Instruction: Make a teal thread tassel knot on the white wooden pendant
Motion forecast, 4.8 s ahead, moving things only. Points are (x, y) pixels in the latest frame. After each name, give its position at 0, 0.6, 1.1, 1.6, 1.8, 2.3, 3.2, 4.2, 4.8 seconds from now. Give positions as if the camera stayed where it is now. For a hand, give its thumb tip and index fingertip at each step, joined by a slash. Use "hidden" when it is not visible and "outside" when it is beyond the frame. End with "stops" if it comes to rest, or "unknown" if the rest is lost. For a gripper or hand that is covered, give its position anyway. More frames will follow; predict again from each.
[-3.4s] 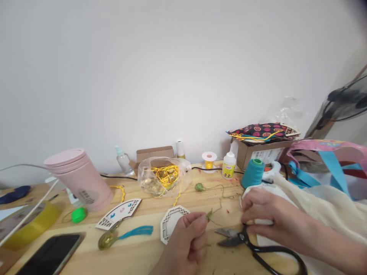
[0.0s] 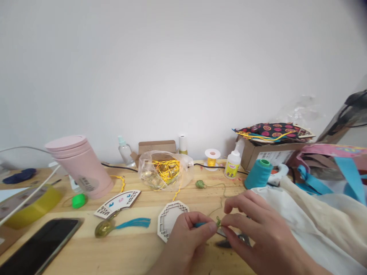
teal tassel wrapped with gold thread: (210, 224) (210, 223) (210, 223) (210, 223) (210, 223) (208, 221) (207, 221) (207, 220) (219, 231)
left hand: (219, 219)/(211, 227) (220, 220)/(213, 227) (218, 217)/(212, 224) (221, 220)/(214, 226) (220, 220)/(214, 225) (218, 218)/(216, 222) (216, 217)/(215, 224) (216, 216)/(212, 226) (219, 228)/(213, 236)
right hand: (229, 221)/(225, 228) (228, 219)/(226, 231) (228, 222)/(225, 231) (227, 220)/(224, 229) (229, 220)/(223, 228) (226, 219)/(220, 225) (218, 217)/(220, 229) (224, 219)/(219, 226) (224, 227)/(222, 233)

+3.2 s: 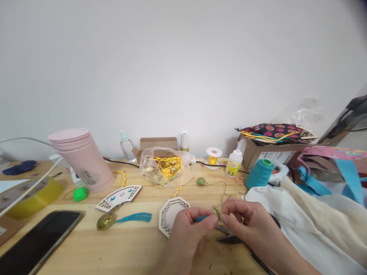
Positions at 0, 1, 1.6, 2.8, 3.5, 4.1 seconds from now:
black-handled scissors: (240, 239) (240, 239) (240, 239) (240, 239) (240, 239) (260, 244)
teal tassel wrapped with gold thread: (209, 217) (209, 216) (221, 226) (220, 226) (210, 209) (205, 204)
left hand: (219, 213)/(216, 220) (218, 212)/(214, 222) (222, 224)/(215, 231) (223, 222)/(215, 230) (211, 207)/(203, 212) (205, 206)/(192, 218)
right hand: (221, 213)/(222, 225) (226, 215)/(221, 222) (227, 223)/(224, 229) (223, 224)/(219, 227) (236, 235)/(236, 242) (287, 262)/(259, 230)

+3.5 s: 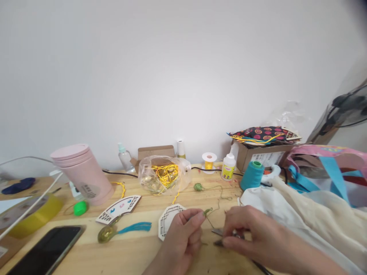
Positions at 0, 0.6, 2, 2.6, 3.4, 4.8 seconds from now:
black-handled scissors: (240, 238) (253, 242) (243, 215) (236, 228) stops
teal tassel wrapped with gold thread: (205, 213) (200, 209) (191, 210) (189, 209) (196, 213) (197, 210)
left hand: (205, 212)/(200, 217) (199, 211)/(189, 224) (192, 203)/(191, 201) (191, 203)/(190, 201) (205, 208)/(206, 214) (204, 209)/(203, 210)
right hand: (230, 237)/(231, 243) (280, 260)/(253, 230) (256, 222)/(233, 210) (225, 166)/(235, 154) (212, 206)/(207, 213) (205, 209)/(207, 215)

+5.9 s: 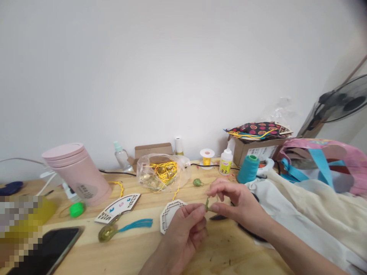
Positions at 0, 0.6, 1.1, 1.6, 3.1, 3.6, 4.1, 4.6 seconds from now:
teal tassel wrapped with gold thread: (206, 207) (196, 199) (191, 201) (196, 206) (195, 207) (189, 205) (191, 203) (192, 205)
glue bottle with yellow label: (226, 162) (226, 161) (227, 179) (228, 200) (224, 198) (241, 213) (241, 229) (243, 177)
left hand: (205, 206)/(201, 217) (197, 198)/(195, 208) (199, 197)/(199, 198) (202, 199)/(203, 205) (202, 202)/(203, 206) (195, 195)/(197, 198) (198, 197)/(200, 199) (200, 198)/(201, 201)
right hand: (210, 205)/(207, 197) (221, 161)/(234, 151) (222, 182)/(221, 169) (233, 200)/(221, 191) (225, 202)/(224, 205) (237, 218)/(223, 195) (251, 238)/(236, 214) (256, 166)/(236, 162)

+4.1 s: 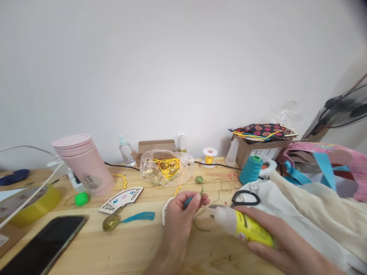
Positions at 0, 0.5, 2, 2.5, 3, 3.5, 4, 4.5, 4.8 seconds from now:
glue bottle with yellow label: (243, 226) (249, 175) (227, 168) (227, 169) (225, 171) (229, 171) (225, 165) (229, 163) (231, 163)
right hand: (252, 235)/(239, 211) (263, 164)/(242, 160) (222, 167)/(224, 154) (221, 168)/(224, 155) (218, 174)/(224, 159) (220, 174)/(227, 156) (228, 162)/(223, 166) (221, 175)/(220, 180) (220, 176)/(219, 177)

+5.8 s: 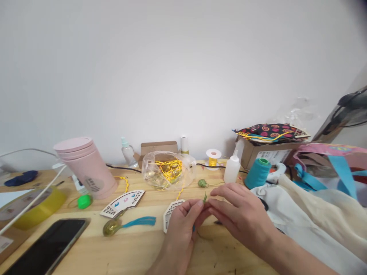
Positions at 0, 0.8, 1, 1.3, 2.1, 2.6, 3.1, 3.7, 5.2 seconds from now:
teal tassel wrapped with gold thread: (201, 209) (202, 208) (204, 209) (206, 207) (200, 213) (207, 207) stops
left hand: (206, 199)/(210, 204) (206, 200)/(210, 202) (208, 201)/(212, 204) (210, 203)/(213, 206) (203, 201)/(207, 204) (213, 204)/(217, 207) (212, 206)/(216, 211) (211, 203)/(215, 204) (213, 204)/(217, 207)
right hand: (214, 205)/(207, 205) (217, 206)/(210, 201) (212, 207)/(211, 206) (216, 203)/(212, 209) (227, 204)/(221, 208) (214, 206)/(213, 223) (216, 203)/(219, 222) (211, 213)/(211, 212) (215, 206)/(218, 223)

